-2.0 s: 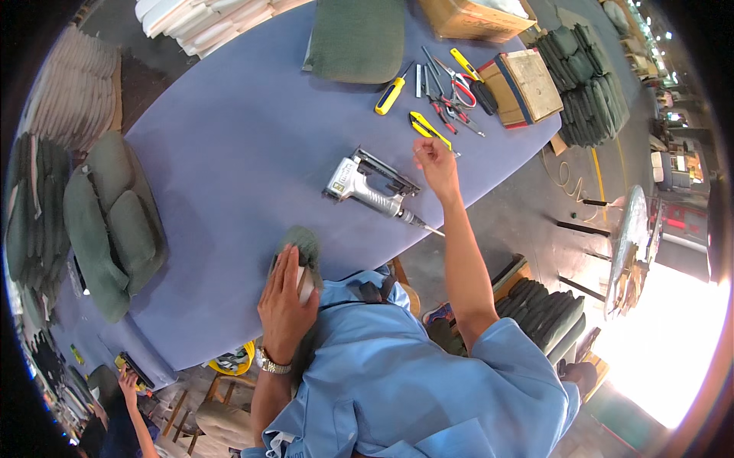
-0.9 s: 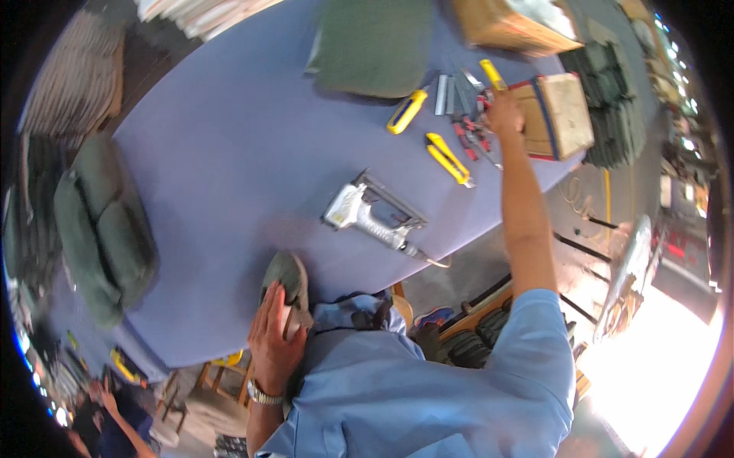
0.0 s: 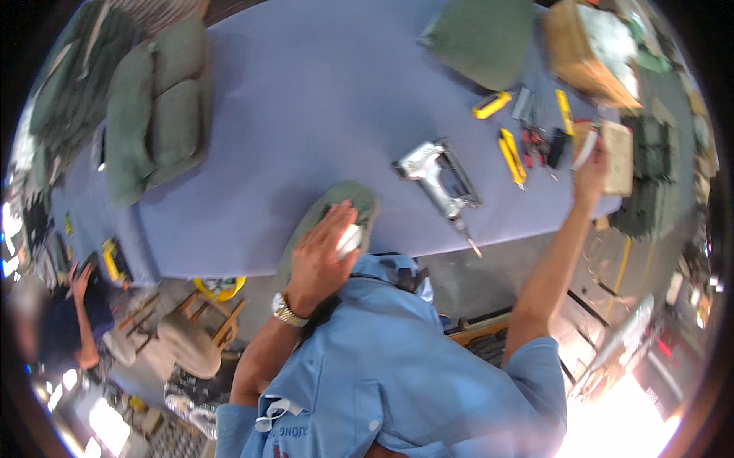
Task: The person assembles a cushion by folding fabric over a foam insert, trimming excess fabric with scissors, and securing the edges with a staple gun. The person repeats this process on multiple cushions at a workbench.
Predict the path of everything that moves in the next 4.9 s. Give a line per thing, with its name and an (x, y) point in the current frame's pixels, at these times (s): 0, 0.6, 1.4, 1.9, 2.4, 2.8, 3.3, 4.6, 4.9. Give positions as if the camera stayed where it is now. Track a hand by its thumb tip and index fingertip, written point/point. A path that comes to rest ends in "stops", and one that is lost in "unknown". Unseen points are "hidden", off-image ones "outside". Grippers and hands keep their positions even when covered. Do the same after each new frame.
red and white scissors: (589, 142) (396, 317) (372, 321) (372, 320) (365, 314) (359, 314) (361, 313) (406, 258) (407, 259)
green fabric cushion with exposed foam: (327, 235) (327, 262) (330, 277) (333, 275) (331, 276) (331, 275) (330, 274) (331, 280) (327, 281)
left hand: (348, 249)/(349, 210) (357, 253)/(356, 210) (358, 261)/(369, 229) (355, 252)/(373, 234) (356, 254)/(374, 236) (355, 252)/(372, 235) (351, 250)/(370, 233) (361, 275)/(364, 231) (351, 250)/(360, 234)
right hand: (587, 143)/(589, 135) (398, 315)/(381, 297) (380, 304)/(351, 305) (381, 297)/(348, 299) (373, 289)/(347, 292) (369, 290)/(340, 291) (366, 288)/(340, 291) (373, 252)/(398, 228) (378, 257)/(383, 238)

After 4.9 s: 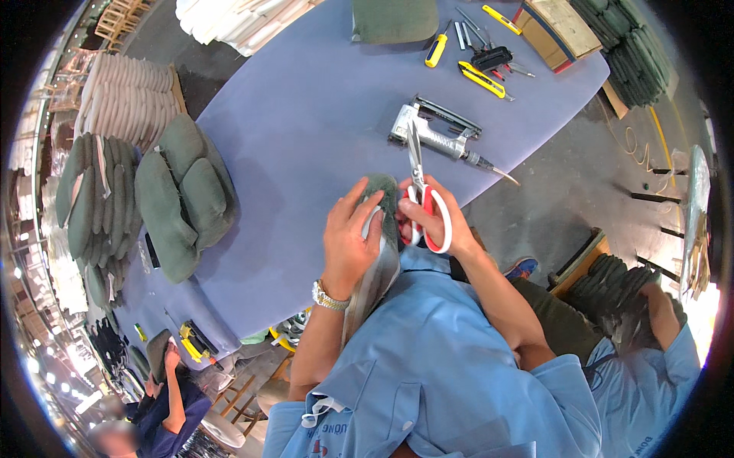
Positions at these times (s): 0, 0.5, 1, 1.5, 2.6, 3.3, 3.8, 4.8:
red and white scissors: (420, 187) (430, 246) (430, 249) (472, 140) (471, 109) stops
green fabric cushion with exposed foam: (369, 252) (373, 254) (373, 253) (376, 230) (348, 212) (359, 219) stops
left hand: (378, 214)/(378, 195) (378, 212)/(379, 199) (377, 209)/(381, 200) (379, 240)/(392, 214) (388, 204)/(387, 175) (377, 190)/(351, 143) (382, 190)/(370, 148) (387, 190)/(375, 150)
right hand: (401, 205)/(400, 190) (442, 229)/(412, 264) (437, 237)/(415, 265) (474, 147)/(479, 127) (381, 186)/(392, 156) (389, 162)/(396, 175) (388, 168)/(387, 150) (397, 146)/(400, 152)

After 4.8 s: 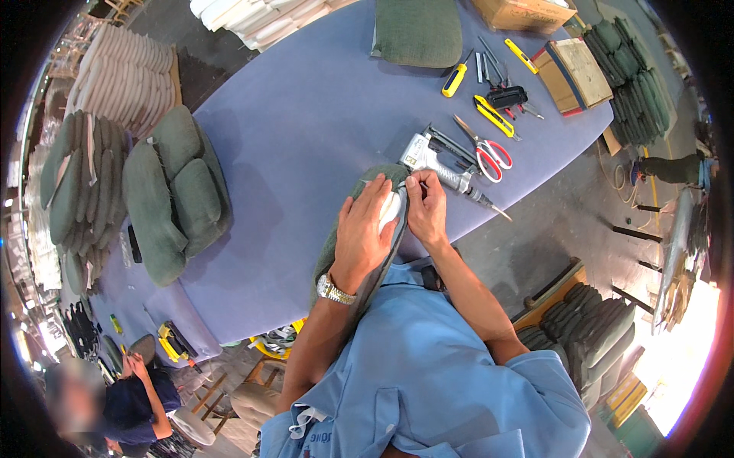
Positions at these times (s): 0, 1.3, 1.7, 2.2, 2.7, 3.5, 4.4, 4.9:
left hand: (393, 220)/(387, 181) (391, 224)/(388, 182) (392, 223)/(395, 193) (397, 142)/(406, 146) (422, 117)/(433, 126) (384, 148)/(399, 145) (388, 188)/(391, 160) (395, 211)/(387, 163)
right hand: (408, 177)/(409, 182) (403, 195)/(409, 190) (401, 183)/(409, 196) (405, 185)/(408, 195) (408, 186)/(410, 197) (392, 180)/(394, 190) (395, 183)/(396, 196) (393, 184)/(402, 200)

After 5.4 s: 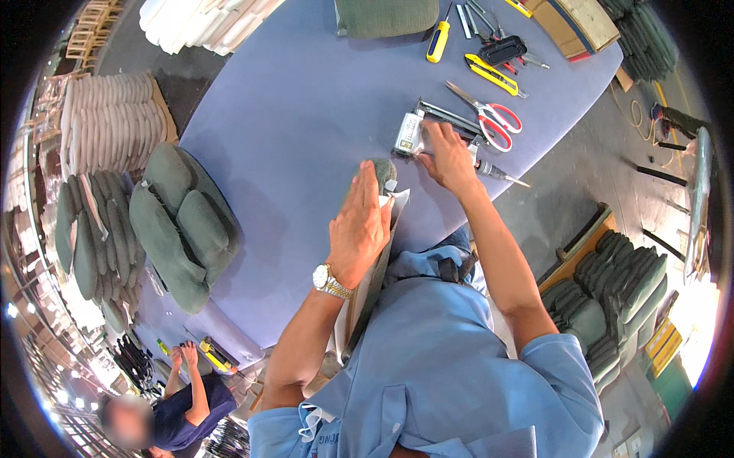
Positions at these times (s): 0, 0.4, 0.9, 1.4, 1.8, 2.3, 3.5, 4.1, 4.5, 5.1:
silver pneumatic staple gun: (437, 136) (444, 153) (415, 207) (412, 209) (416, 207) (443, 207) (443, 218) (438, 228) (460, 179) (449, 186)
green fabric cushion with exposed foam: (367, 258) (358, 260) (358, 258) (362, 248) (364, 237) (363, 249) (369, 263) (366, 259) (373, 262) (370, 248)
left hand: (387, 202)/(366, 164) (379, 196)/(356, 161) (367, 203)/(353, 160) (376, 206)/(360, 163) (380, 206)/(363, 164) (392, 208)/(354, 171) (418, 136)/(429, 158) (394, 145)/(411, 145) (398, 172)/(397, 153) (387, 203)/(381, 204)
right hand: (423, 155)/(426, 124) (435, 173)/(435, 130) (426, 231)/(399, 177) (418, 232)/(396, 180) (420, 231)/(396, 180) (437, 233)/(417, 174) (436, 231)/(425, 190) (437, 244)/(423, 193) (459, 201)/(458, 157) (493, 144)/(497, 116)

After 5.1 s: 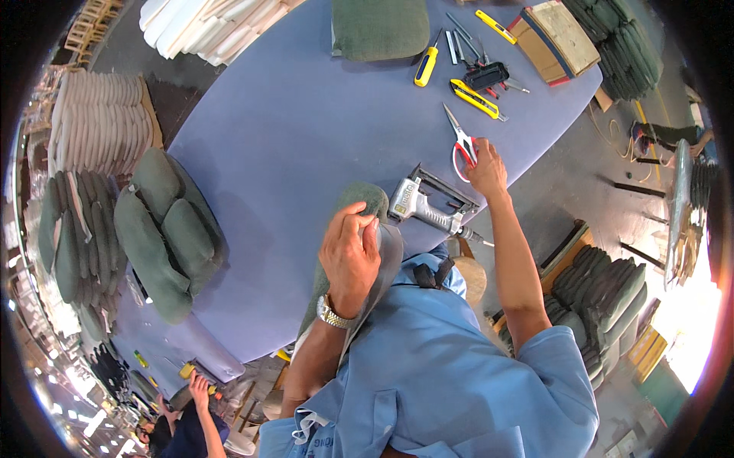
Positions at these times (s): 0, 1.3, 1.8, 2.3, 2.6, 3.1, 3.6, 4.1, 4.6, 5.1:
red and white scissors: (461, 139) (378, 275) (380, 276) (383, 275) (387, 275) (389, 276) (466, 204) (439, 157) stops
green fabric cushion with exposed foam: (356, 263) (341, 280) (341, 280) (341, 280) (340, 281) (346, 282) (360, 273) (336, 285) (352, 302) (364, 284)
left hand: (373, 220)/(367, 221) (352, 203)/(350, 207) (353, 199)/(351, 201) (362, 200)/(359, 200) (363, 202)/(360, 205) (363, 210)/(360, 215) (323, 225)/(326, 222) (392, 245)/(384, 215) (275, 355)/(266, 349) (318, 331)/(318, 320)
right hand: (472, 166)/(477, 138) (383, 268)/(351, 288) (384, 271)/(357, 294) (397, 262)/(357, 287) (407, 256)/(358, 283) (408, 259)/(365, 284) (456, 215)/(466, 190) (413, 236)/(400, 212) (417, 222)/(402, 200) outside

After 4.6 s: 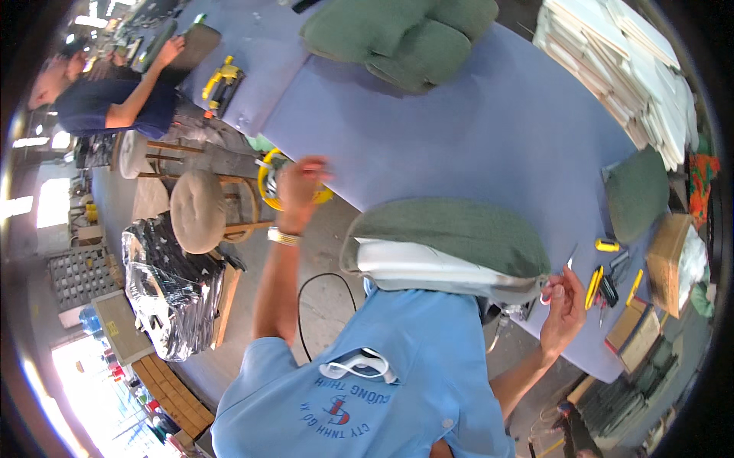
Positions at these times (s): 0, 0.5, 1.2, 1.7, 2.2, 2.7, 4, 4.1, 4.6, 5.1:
green fabric cushion with exposed foam: (445, 246) (454, 250) (497, 220) (507, 207) (515, 188) (513, 185) (512, 188) (512, 182) (511, 168) (507, 157)
left hand: (321, 171)/(323, 158) (362, 212)/(363, 206) (416, 211)/(413, 205) (440, 199)/(432, 199) (437, 210)/(455, 209) (458, 239)/(445, 211) (458, 245)/(449, 217) (455, 243)/(448, 213) (441, 229)/(442, 196) (446, 217)/(440, 184)
right hand: (558, 285)/(566, 268) outside (577, 229)/(584, 217) (497, 271)/(500, 262) (487, 250)/(492, 244) (476, 246)/(477, 242) (465, 228)/(470, 232) (463, 226)/(467, 229) (450, 220)/(456, 223) (456, 212)/(458, 209)

